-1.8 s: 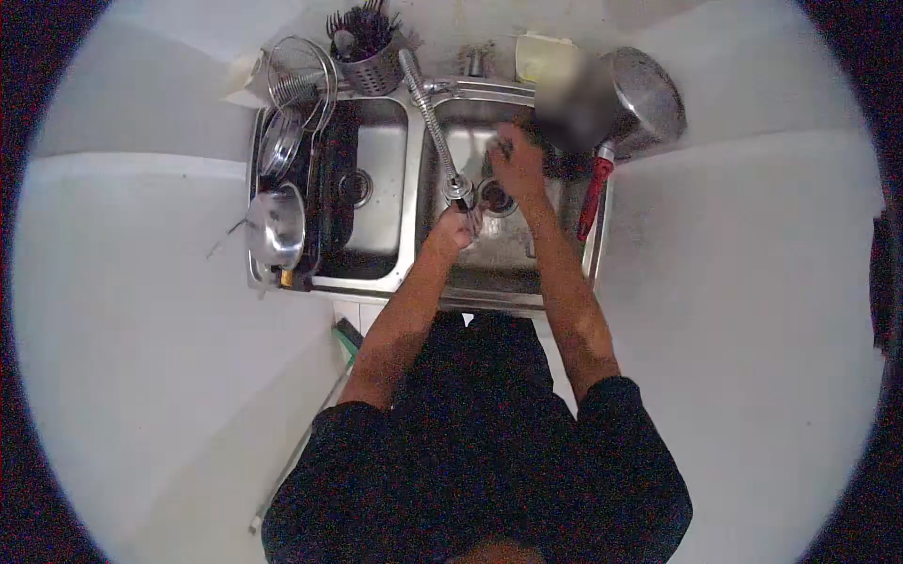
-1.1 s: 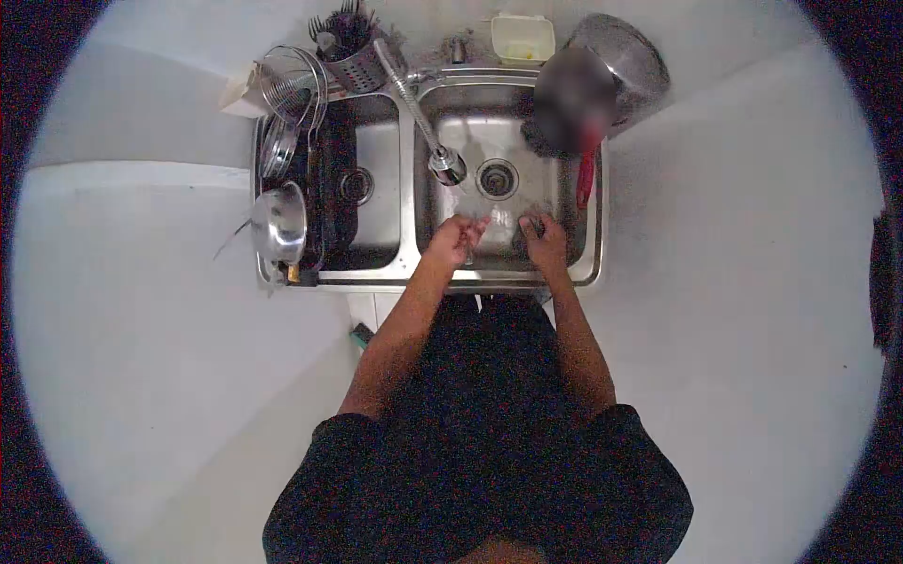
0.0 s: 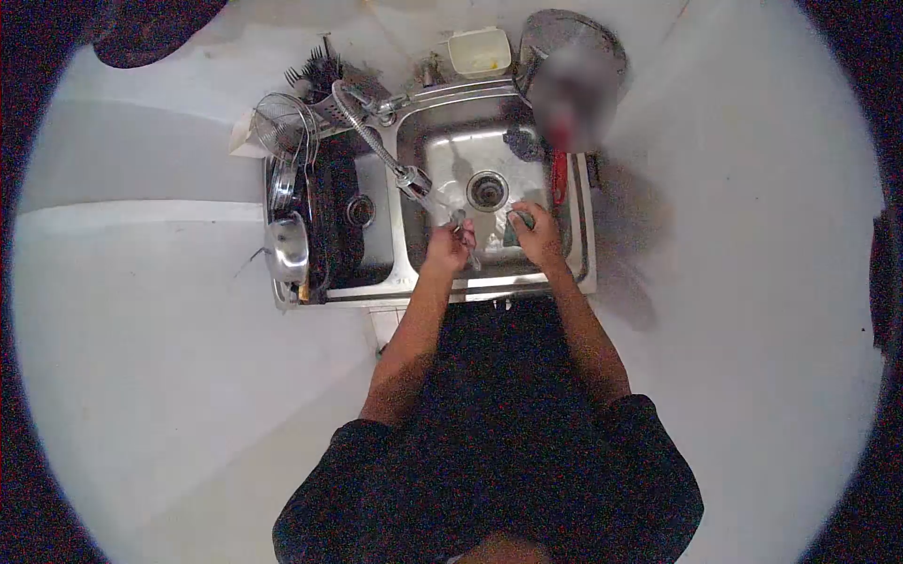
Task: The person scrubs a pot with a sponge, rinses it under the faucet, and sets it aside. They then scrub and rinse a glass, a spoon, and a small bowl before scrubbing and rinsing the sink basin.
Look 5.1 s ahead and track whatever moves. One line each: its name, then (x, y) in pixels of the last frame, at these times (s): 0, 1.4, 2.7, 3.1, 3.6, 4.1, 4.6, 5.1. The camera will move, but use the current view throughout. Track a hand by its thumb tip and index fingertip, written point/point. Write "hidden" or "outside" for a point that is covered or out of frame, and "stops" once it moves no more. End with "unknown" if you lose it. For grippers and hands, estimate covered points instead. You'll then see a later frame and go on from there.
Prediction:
metal table knife: (468, 244) (454, 243) (461, 239) (444, 210) (440, 213) (462, 235) (420, 218) (375, 223)
green scouring sponge: (518, 226) (519, 227) (517, 231) (528, 230) (521, 225) (514, 206) hidden hidden
left hand: (451, 218)/(462, 217) (451, 222)/(457, 216) (433, 204)/(440, 200) (427, 185)/(434, 183) (417, 193)/(427, 191) (449, 205)/(455, 203) (418, 215)/(418, 208) (358, 245)/(362, 244)
right hand: (512, 216)/(516, 208) (516, 217)/(520, 208) (512, 220)/(517, 210) (521, 218)/(526, 209) (516, 213)/(520, 206) (511, 194)/(515, 185) (430, 128)/(431, 116) (405, 111)/(401, 100)

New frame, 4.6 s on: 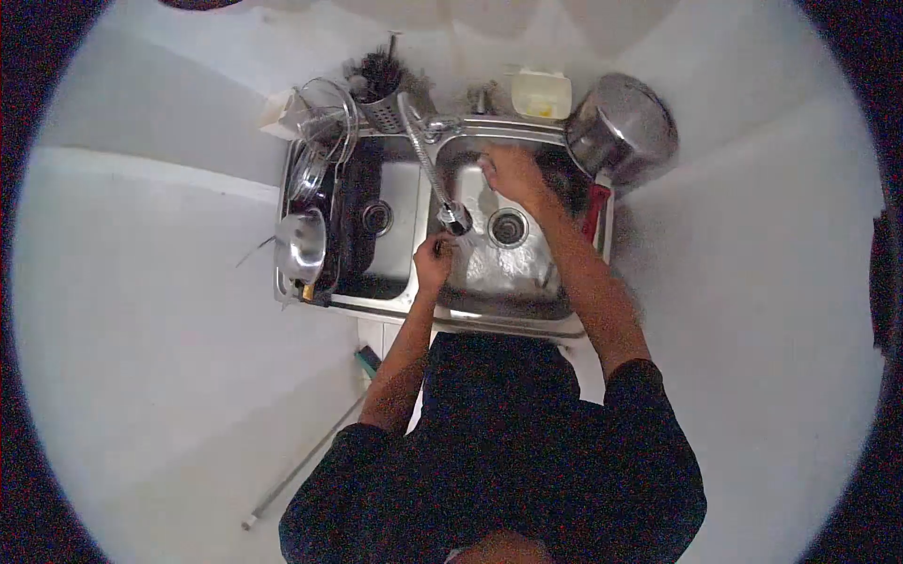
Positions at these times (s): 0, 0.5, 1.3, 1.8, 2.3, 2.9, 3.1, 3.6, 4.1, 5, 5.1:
metal table knife: (446, 247) (398, 240) (346, 241) (346, 218) hidden hidden hidden hidden hidden hidden hidden
green scouring sponge: hidden hidden (507, 202) (510, 228) (526, 247) (527, 242) (521, 184) (515, 262) (516, 252) (540, 98) (538, 101)
chrome faucet lever: (443, 125) (448, 126) (420, 118) (420, 118) (420, 118) (420, 118) (420, 118) (422, 125) (441, 126) (417, 120) (417, 120)
left hand: (446, 243)/(446, 236) (377, 258)/(381, 258) (338, 253)/(346, 246) (337, 237)/(343, 226) (344, 226)/(345, 225) (396, 228)/(402, 228) (425, 237)/(432, 238) (444, 150)/(440, 132) (453, 166)/(450, 148) (440, 172)/(441, 153) (452, 155)/(450, 124)
right hand: (484, 166)/(486, 153) (458, 138)/(456, 125) (495, 186)/(501, 172) (504, 224)/(511, 212) (516, 248)/(526, 234) (521, 238)/(530, 227) (521, 187)/(524, 177) (510, 246)/(508, 243) (510, 244)/(509, 240) (530, 104)/(536, 106) (511, 144)/(510, 144)

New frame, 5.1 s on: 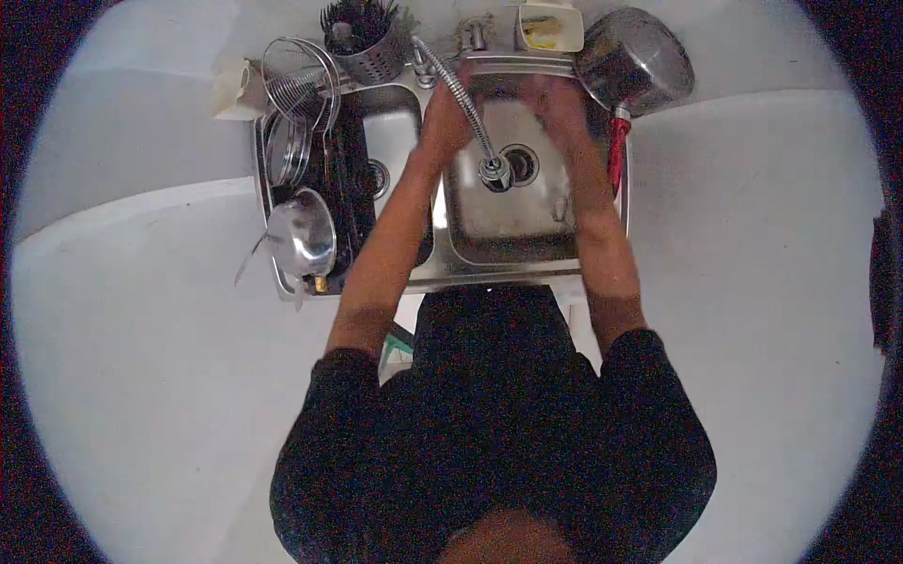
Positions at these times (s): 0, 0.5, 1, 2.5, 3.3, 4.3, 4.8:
large steel pot with red handle: (635, 62) (635, 62) (635, 62) (635, 62) (635, 62) (647, 79) (691, 125)
chrome faucet lever: (425, 66) (449, 65) stops
left hand: (474, 103)/(470, 68) (484, 110)/(482, 83) (483, 212)/(477, 200) (467, 217)/(455, 192) (468, 218)/(457, 192) (499, 188)/(510, 183) (556, 92)/(538, 71)
right hand: (536, 85)/(532, 84) (511, 190)/(502, 193) (485, 189)/(480, 184) (504, 119)/(505, 91) (579, 135)/(593, 123) (619, 177)/(625, 180) (647, 213)/(653, 207)

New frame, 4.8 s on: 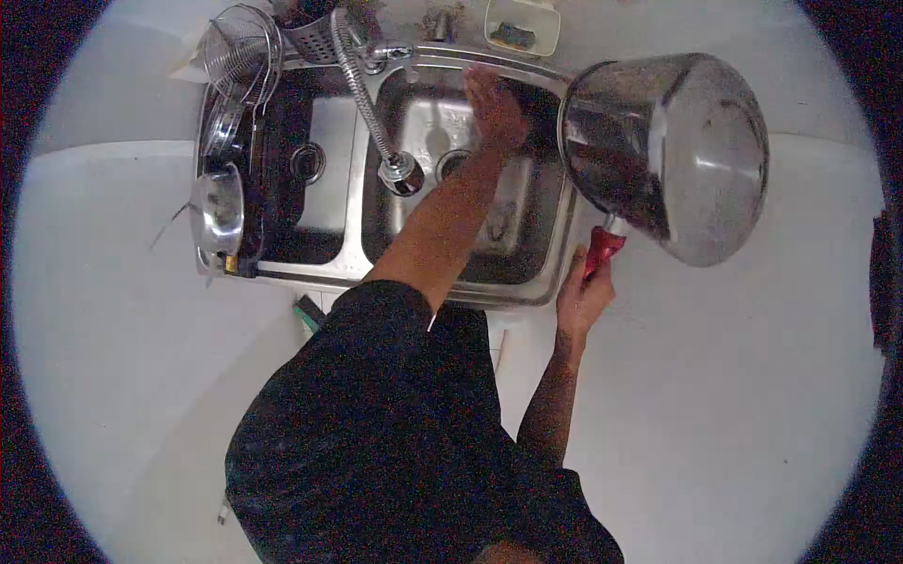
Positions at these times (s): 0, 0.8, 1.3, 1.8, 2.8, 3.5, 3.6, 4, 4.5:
large steel pot with red handle: (663, 155) (672, 247) (678, 257) (669, 276) (661, 295) (652, 299) (648, 288) (641, 274) (637, 294)
left hand: (516, 98)/(499, 71) (445, 201)/(456, 200) (579, 139)/(563, 100) (566, 195)/(569, 146) (594, 166)/(600, 132) (502, 166)/(491, 164) (472, 199)/(475, 198) (435, 171)/(460, 171) (563, 134)/(557, 128)
right hand: (584, 249)/(594, 243) (580, 331)/(589, 333) (583, 333)/(589, 332) (578, 349)/(591, 343) (576, 367)/(588, 354) (569, 366)/(580, 353) (572, 360)/(585, 347) (567, 355)/(577, 343) (563, 373)/(580, 364)

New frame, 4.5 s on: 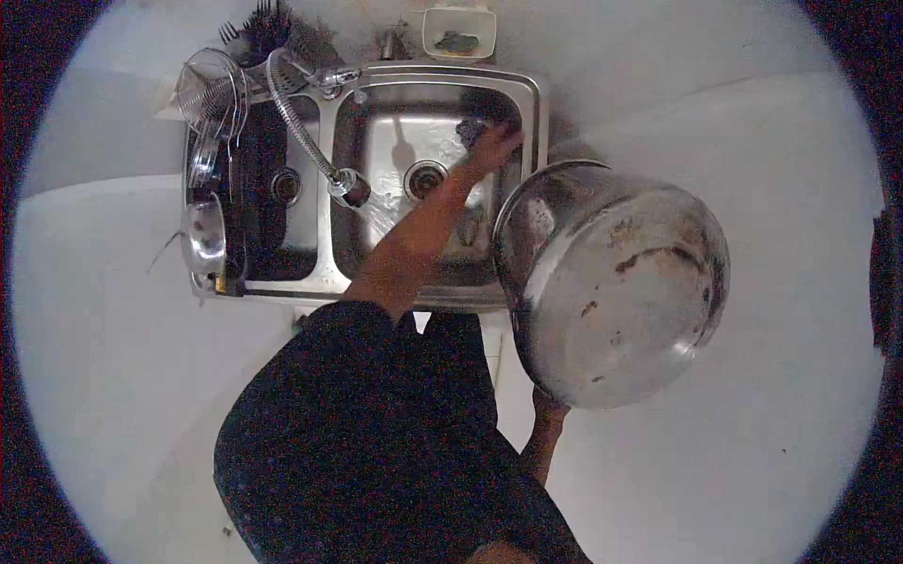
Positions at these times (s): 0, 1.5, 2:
large steel pot with red handle: (611, 283) (581, 183) (542, 124)
left hand: (515, 132)/(511, 126) (469, 236)/(471, 219) (531, 232)/(528, 229)
right hand: (542, 371)/(558, 360) (534, 285)/(546, 279) (498, 251)/(510, 248)

